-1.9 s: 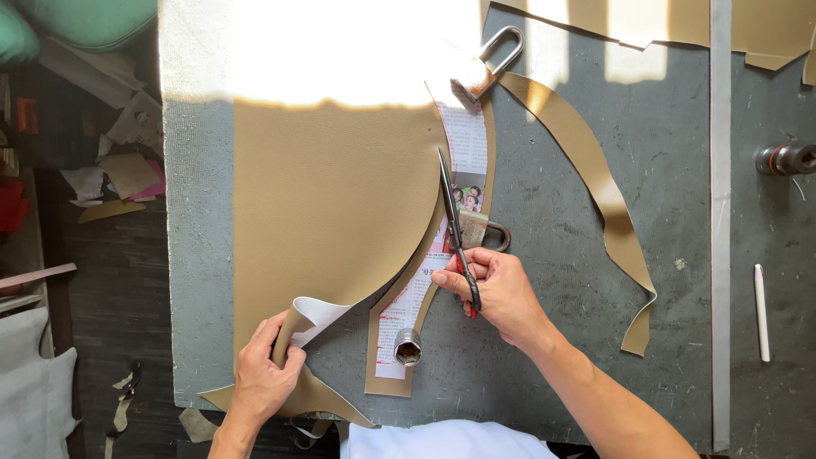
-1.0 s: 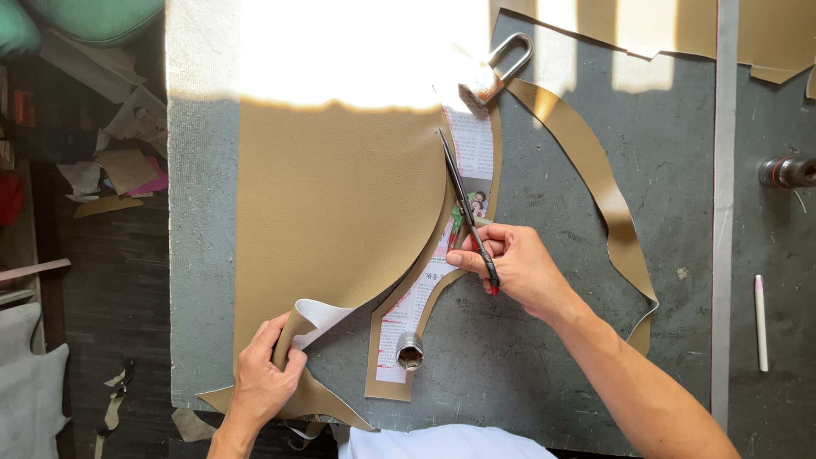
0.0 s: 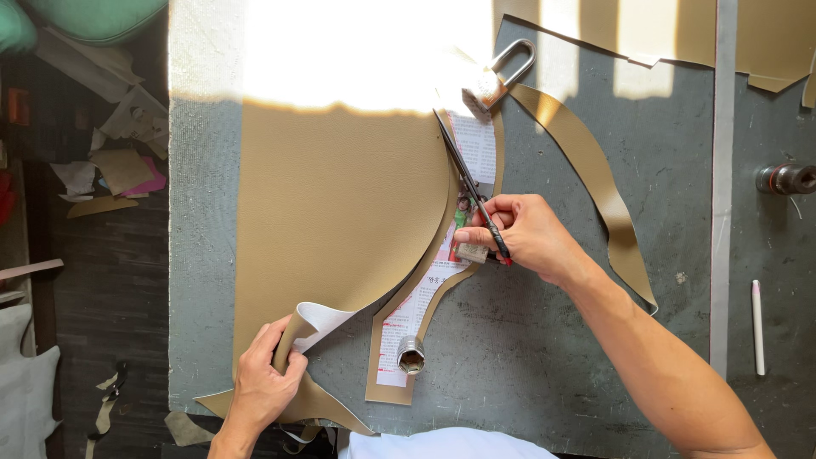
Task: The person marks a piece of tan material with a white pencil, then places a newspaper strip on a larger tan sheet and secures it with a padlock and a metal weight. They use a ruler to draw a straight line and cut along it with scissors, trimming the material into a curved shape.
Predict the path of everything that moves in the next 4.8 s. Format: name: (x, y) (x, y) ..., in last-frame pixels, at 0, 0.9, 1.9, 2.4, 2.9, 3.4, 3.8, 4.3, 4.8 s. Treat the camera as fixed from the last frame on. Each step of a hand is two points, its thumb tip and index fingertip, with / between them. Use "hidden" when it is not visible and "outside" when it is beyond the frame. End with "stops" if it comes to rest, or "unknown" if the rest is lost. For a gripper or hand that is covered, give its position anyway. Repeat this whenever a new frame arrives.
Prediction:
red and black handled scissors: (474, 191) (468, 161) (385, 182) (394, 168) (404, 154) (414, 129) (414, 103) (523, 246) (642, 288)
large tan sheet: (338, 207) (336, 207) (248, 126) (282, 94) (301, 83) (304, 67) (288, 59) (344, 63) (355, 140)
left hand: (295, 349)/(297, 316) (297, 345)/(296, 316) (238, 324)/(216, 274) (240, 319)/(223, 265) (241, 313)/(226, 261) (243, 308)/(229, 253) (250, 299)/(230, 249) (301, 288)/(290, 245) (400, 341)/(394, 310)
right hand: (458, 235)/(468, 229) (452, 207)/(468, 207) (341, 192)/(354, 204) (348, 181)/(357, 194) (356, 158)/(366, 170) (361, 132)/(373, 150) (363, 107)/(374, 124) (477, 291)/(505, 288) (588, 335)/(643, 337)

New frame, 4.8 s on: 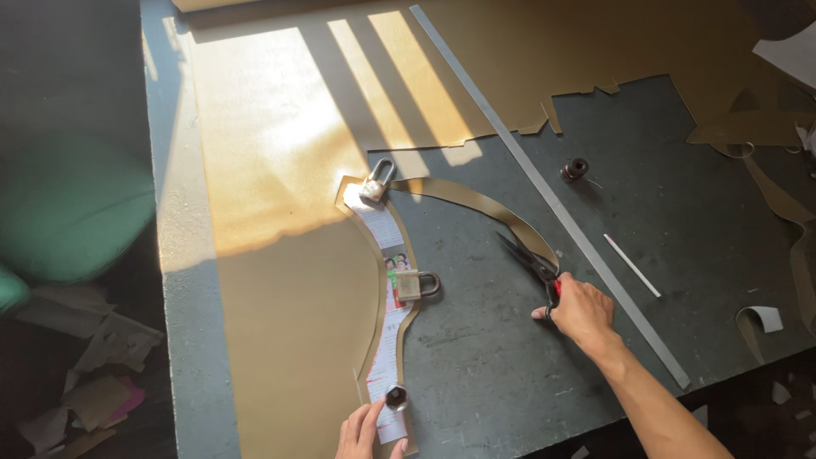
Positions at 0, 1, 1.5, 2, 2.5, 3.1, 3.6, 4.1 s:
red and black handled scissors: (542, 270) (538, 250) stops
newspaper pattern strip: (394, 283) (394, 283) (394, 283) (394, 283) (394, 283) (399, 259) (388, 278) (381, 292)
long-shackle padlock: (376, 184) (376, 184) (376, 175) (404, 165) (460, 189) stops
short-shackle padlock: (414, 286) (399, 292) (446, 315) (490, 286) stops
silver metal socket: (395, 398) (505, 368) (504, 355) (503, 344) (502, 334) stops
white pencil: (632, 265) (632, 265) (632, 265) (632, 265) (605, 224) (599, 208) (471, 378) (451, 422)
left hand: (400, 442)/(378, 404) (467, 360)/(446, 342) (397, 185)/(372, 161) (428, 168)/(413, 144) (446, 235)/(432, 215) (409, 389)/(383, 381) (353, 409)/(343, 397) (418, 450)/(392, 397)
right hand: (529, 318)/(563, 297) (412, 323)/(387, 302) (439, 310)/(443, 308) (556, 250)/(552, 230) (626, 201)/(629, 188) (609, 220)/(606, 202) (452, 409)/(440, 400) (423, 448)/(410, 433)

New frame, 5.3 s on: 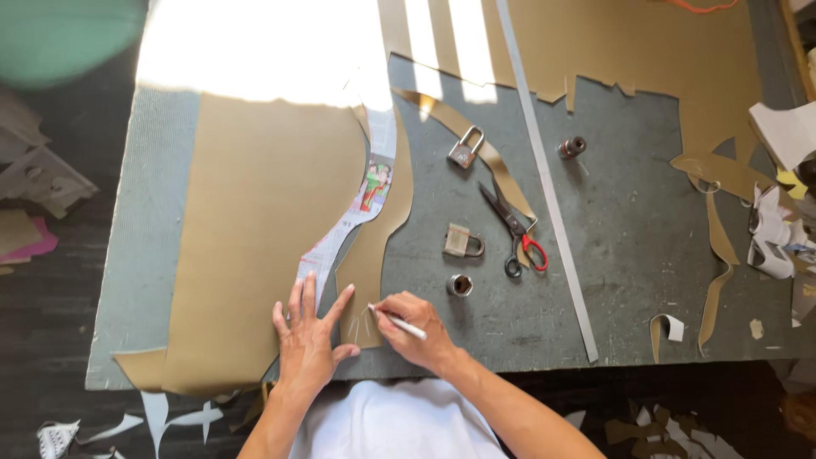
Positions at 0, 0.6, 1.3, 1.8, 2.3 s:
curved tan cut piece: (386, 222) (393, 223) (394, 224) (392, 251) (387, 231)
newspaper pattern strip: (372, 191) (372, 191) (372, 191) (389, 221) (411, 196)
white pencil: (399, 323) (394, 311) (412, 267) (460, 375) (572, 412)
left hand: (357, 353)/(353, 283) (357, 358)/(346, 281) (358, 361)/(345, 284) (379, 238)/(364, 213) (418, 218)/(417, 212)
right hand: (380, 316)/(378, 312) (371, 316)/(359, 307) (390, 268)/(392, 258) (444, 364)/(439, 350) (588, 396)/(588, 375)

